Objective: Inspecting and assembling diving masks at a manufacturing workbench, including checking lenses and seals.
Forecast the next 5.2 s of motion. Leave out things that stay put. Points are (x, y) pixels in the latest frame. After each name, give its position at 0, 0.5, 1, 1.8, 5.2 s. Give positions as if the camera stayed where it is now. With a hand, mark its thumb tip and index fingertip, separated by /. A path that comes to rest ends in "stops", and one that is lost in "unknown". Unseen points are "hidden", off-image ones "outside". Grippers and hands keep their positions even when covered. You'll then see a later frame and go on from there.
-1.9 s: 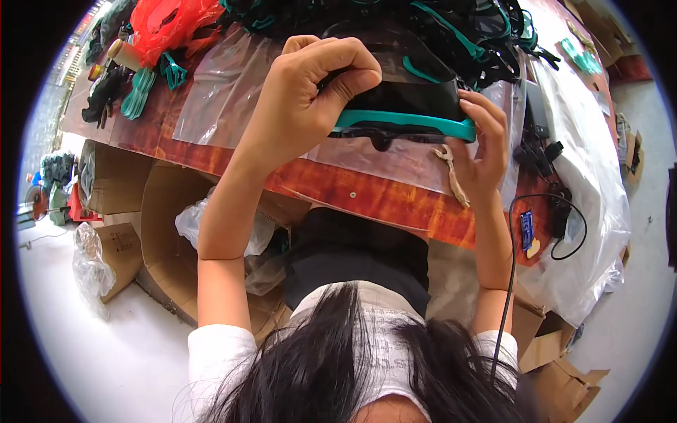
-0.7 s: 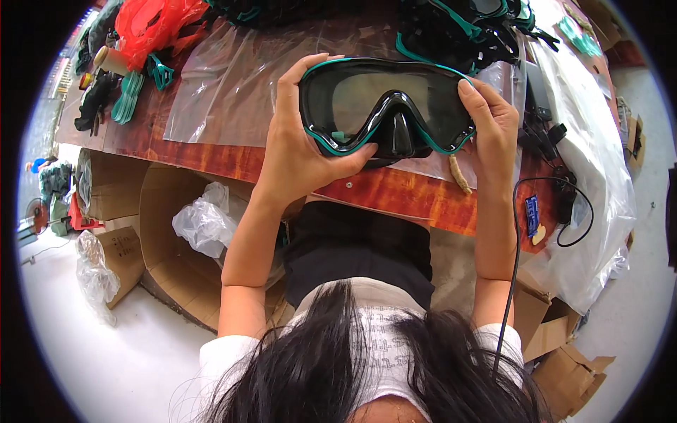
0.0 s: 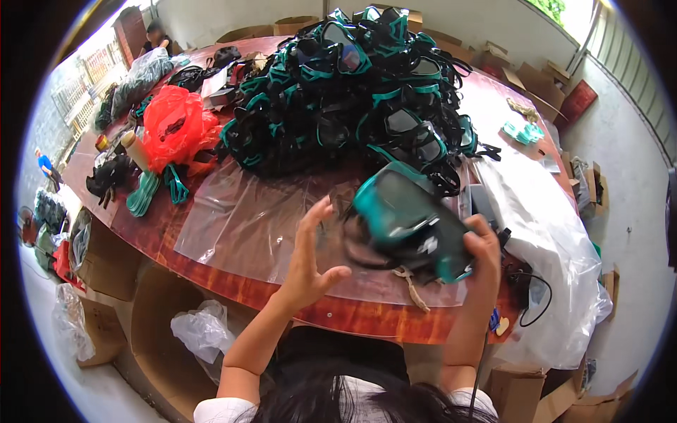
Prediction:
black and teal diving mask: (410, 224) (509, 62) (452, 132) hidden hidden
large clear plastic bag of masks: hidden hidden hidden (212, 346) (186, 202)
left hand: (354, 273)/(325, 208) (324, 292)/(318, 275) (316, 299)/(319, 293) (265, 364)/(257, 362) unknown
right hand: (468, 236)/(462, 230) (515, 78)/(526, 85) (455, 124)/(467, 122) (314, 287)/(297, 289) (250, 205)/(247, 195)

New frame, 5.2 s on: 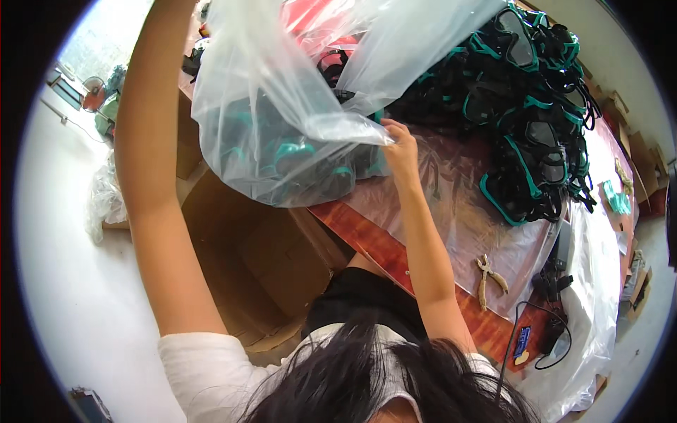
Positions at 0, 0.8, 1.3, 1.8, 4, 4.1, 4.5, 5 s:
large clear plastic bag of masks: (291, 111) (279, 113) (275, 107) (284, 138) (317, 119) (351, 120) (322, 112) (384, 137)
black and teal diving mask: hidden hidden (310, 130) (422, 178) (483, 248) stops
right hand: (361, 138)/(361, 127) (302, 243)/(273, 223) (308, 130)/(322, 101) (440, 172)/(449, 144) outside (358, 24)/(352, 16) (397, 216)/(407, 181) (477, 252)/(492, 242)

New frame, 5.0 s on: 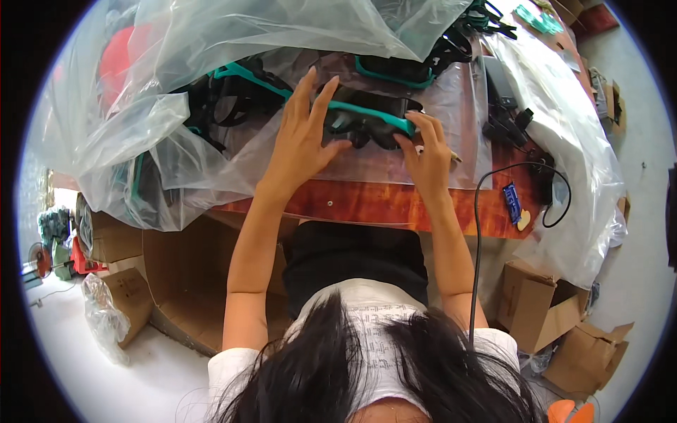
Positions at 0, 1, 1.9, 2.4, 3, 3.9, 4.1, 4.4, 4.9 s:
black and teal diving mask: (370, 122) (381, 153) (350, 125) (364, 124) (366, 135) (343, 125) (345, 123) (393, 121) (459, 154)
pliers with beige handles: (453, 155) hidden (441, 167) (393, 194) (390, 192) (405, 203) (431, 180) (443, 169) hidden
left hand: (337, 136)/(340, 87) (360, 191)/(328, 115) (336, 170)/(289, 118) (346, 170)/(299, 123) (347, 172)/(313, 128) (342, 163)/(295, 111) (338, 165)/(288, 116) (360, 165)/(309, 105) (411, 183)/(390, 99)
right hand: (401, 136)/(411, 116) (438, 141)/(433, 134) (439, 187)/(445, 178) (407, 246)/(378, 196) (407, 239)/(381, 220) (428, 254)/(391, 225) (438, 216)/(423, 188) (448, 165)/(453, 159) (467, 165)/(468, 145)

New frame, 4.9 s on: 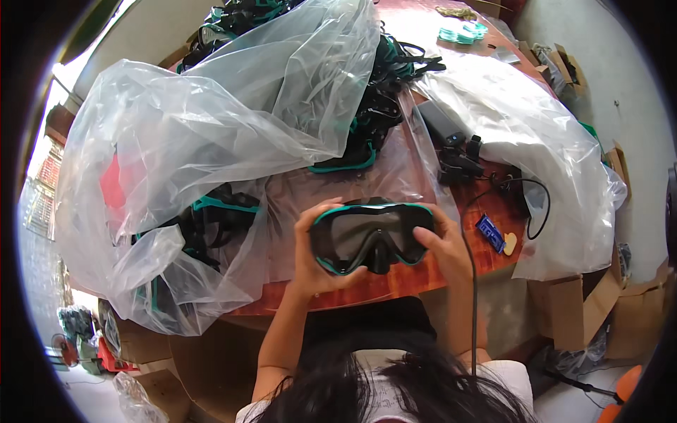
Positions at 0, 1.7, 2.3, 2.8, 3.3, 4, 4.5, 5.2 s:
black and teal diving mask: (222, 215) (217, 211) (245, 251) (356, 213) (355, 232) (347, 236) (347, 237) (401, 199)
left hand: (365, 264)/(320, 203) (225, 207)/(198, 182) (237, 251)/(243, 182) (294, 228)/(268, 191) (335, 262)/(305, 221) (336, 265)/(295, 210) (336, 264)/(297, 212) (390, 234)/(406, 211)
right hand: (417, 227)/(416, 206) (274, 240)/(248, 235) (294, 213)/(252, 205) (389, 215)/(398, 201) (391, 225)/(396, 214) (379, 203)/(381, 210) (382, 205)/(380, 208) (436, 207)/(435, 200)

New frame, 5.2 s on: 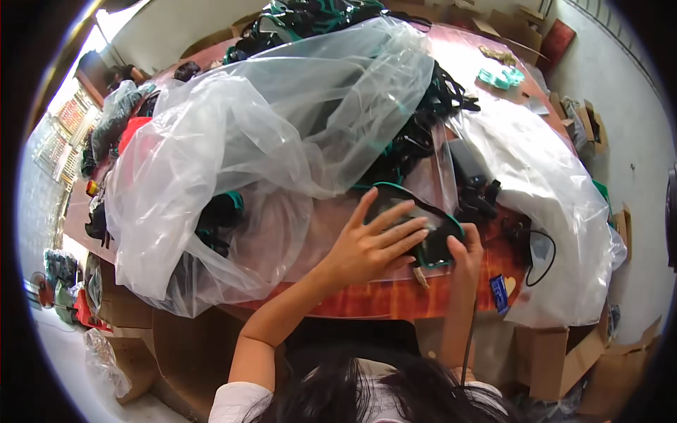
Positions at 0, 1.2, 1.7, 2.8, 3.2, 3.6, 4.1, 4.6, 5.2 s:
large clear plastic bag of masks: (249, 153) (249, 153) (223, 186) (177, 251) (229, 214) (244, 210) (210, 210) stops
black and teal diving mask: (418, 224) (412, 2) (400, 30) hidden hidden hidden hidden hidden hidden
black and teal diving mask: (219, 220) (219, 220) (219, 220) (218, 207) (218, 204) (251, 224) (266, 243) (331, 229) (358, 232)
left hand: (405, 255)/(424, 236) (316, 220)/(311, 192) (142, 174)/(145, 158) (89, 235)/(116, 202) (107, 115)/(135, 97) (165, 147)/(156, 130) (286, 264)/(244, 216) (289, 237)/(317, 212) (319, 263)/(300, 242)
right hand: (450, 238)/(450, 231) (417, 2)/(440, 10) (397, 43)/(414, 31) (233, 218)/(225, 214) (229, 211)/(224, 202) (256, 217)/(269, 211) (301, 215)/(275, 192) (378, 258)/(395, 238) (417, 218)/(413, 216)

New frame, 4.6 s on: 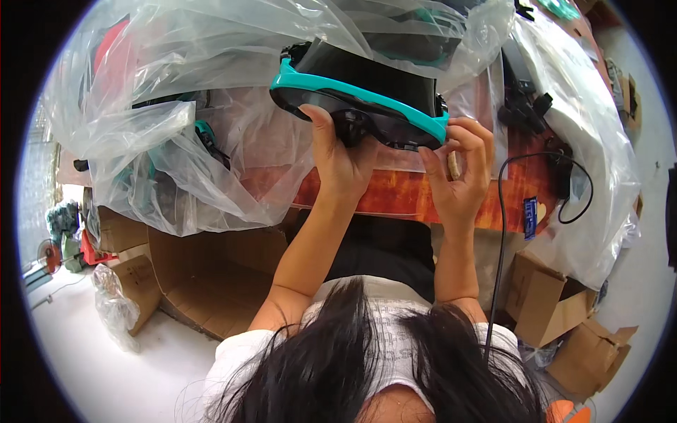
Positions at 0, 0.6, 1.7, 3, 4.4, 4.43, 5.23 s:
black and teal diving mask: (360, 100) (400, 110) (384, 129) (360, 134) (389, 150) stops
pliers with beige handles: (454, 165) (454, 165) (454, 165) (406, 182) (406, 192) (406, 192) (406, 184)
left hand: (299, 110)/(338, 81) (340, 147)/(312, 118) (364, 164)/(318, 81) (353, 159)/(291, 121) (370, 164)/(360, 115) (370, 164)/(358, 113) (365, 157)/(362, 111)
right hand: (420, 149)/(447, 126) (478, 109)/(470, 105) (468, 118)/(452, 116) (418, 236)/(379, 185) (426, 231)/(396, 205) (426, 231)/(396, 207) (427, 216)/(401, 183)

